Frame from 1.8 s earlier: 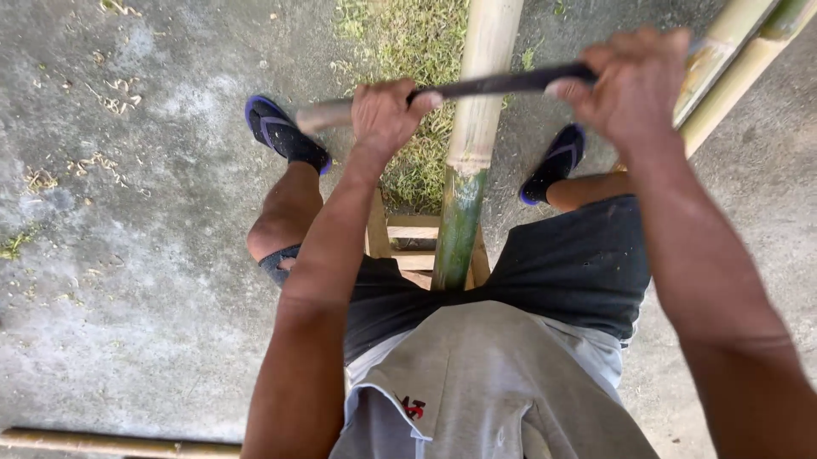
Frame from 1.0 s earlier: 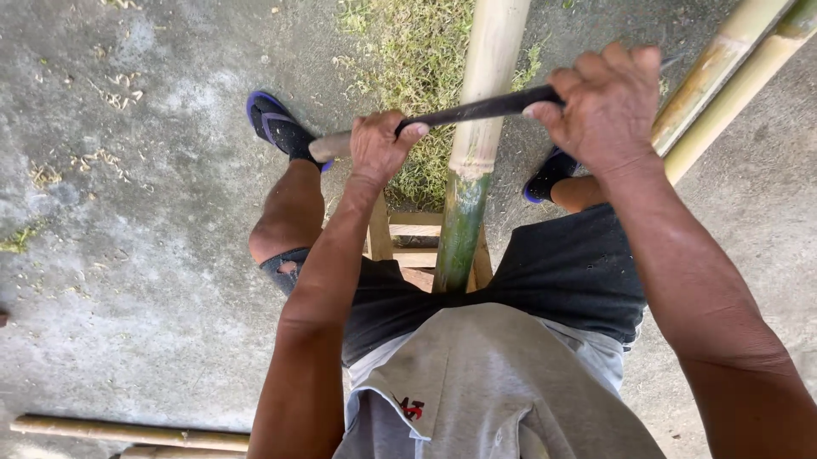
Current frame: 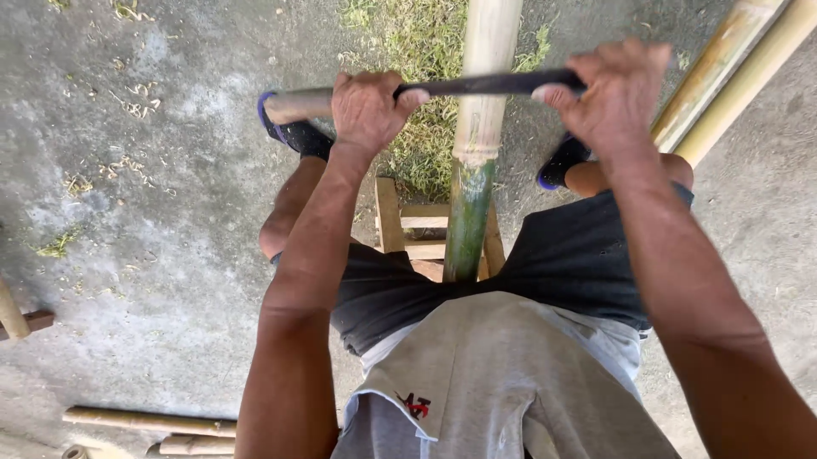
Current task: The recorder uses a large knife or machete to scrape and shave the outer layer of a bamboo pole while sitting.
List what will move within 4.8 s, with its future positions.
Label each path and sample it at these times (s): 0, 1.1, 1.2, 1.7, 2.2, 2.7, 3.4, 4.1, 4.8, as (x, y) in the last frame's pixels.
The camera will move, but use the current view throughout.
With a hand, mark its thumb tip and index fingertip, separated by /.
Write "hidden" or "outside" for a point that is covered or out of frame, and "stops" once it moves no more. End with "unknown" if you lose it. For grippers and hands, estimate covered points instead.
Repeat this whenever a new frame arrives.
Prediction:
machete with wooden handle: (462, 85) (459, 78) (463, 91) (462, 89) (456, 83) (452, 93) (462, 90) (467, 82) (457, 147)
left hand: (427, 96)/(392, 105) (425, 89)/(393, 100) (424, 100)/(394, 109) (422, 102)/(396, 106) (417, 99)/(394, 111) (413, 111)/(393, 121) (419, 93)/(398, 109) (420, 98)/(406, 111) (413, 158)/(399, 164)
right hand: (543, 90)/(571, 71) (536, 96)/(563, 71) (538, 113)/(568, 89) (532, 114)/(562, 86) (526, 93)/(550, 57) (512, 90)/(544, 62) (530, 92)/(560, 66) (520, 77)/(545, 52) (505, 161)/(538, 137)

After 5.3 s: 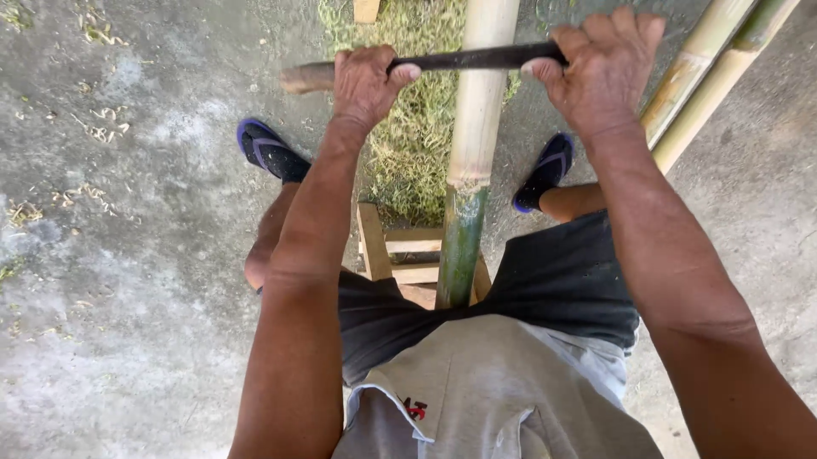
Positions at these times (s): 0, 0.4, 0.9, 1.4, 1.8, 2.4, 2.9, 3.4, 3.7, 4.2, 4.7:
machete with wooden handle: (460, 60) (435, 142) (440, 135) (441, 150) (445, 153) (449, 154) (456, 135) (448, 143) (440, 152) (428, 154) (435, 100)
left hand: (415, 72)/(390, 80) (400, 144)/(376, 157) (415, 143)/(382, 143) (418, 154)/(390, 146) (415, 155)/(388, 162) (421, 157)/(395, 154) (420, 146)/(399, 154) (420, 151)/(391, 150) (412, 157)/(382, 164) (413, 162)/(382, 167) (419, 120)/(395, 122)
right hand: (532, 75)/(559, 40) (494, 152)/(521, 126) (513, 153)/(534, 127) (510, 169)/(538, 150) (514, 169)/(539, 144) (511, 170)/(540, 152) (510, 150)/(538, 128) (521, 154)/(551, 132) (513, 153)/(534, 135) (507, 168)/(523, 158) (431, 256)/(462, 208)

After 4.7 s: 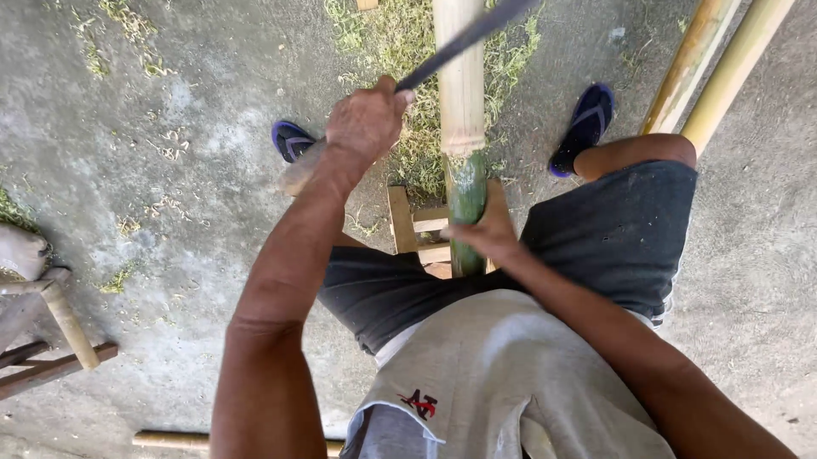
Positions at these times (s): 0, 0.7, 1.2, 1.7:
machete with wooden handle: (424, 71) (370, 93) (333, 139) (340, 88)
partly scraped green bamboo pole: (461, 77) (452, 79) (446, 45) outside
left hand: (408, 94)/(390, 101) (384, 134)/(389, 139) (346, 154)/(358, 170) (355, 103)/(366, 118)
right hand: (444, 233)/(475, 182) (447, 140)/(489, 107) (439, 0)/outside outside

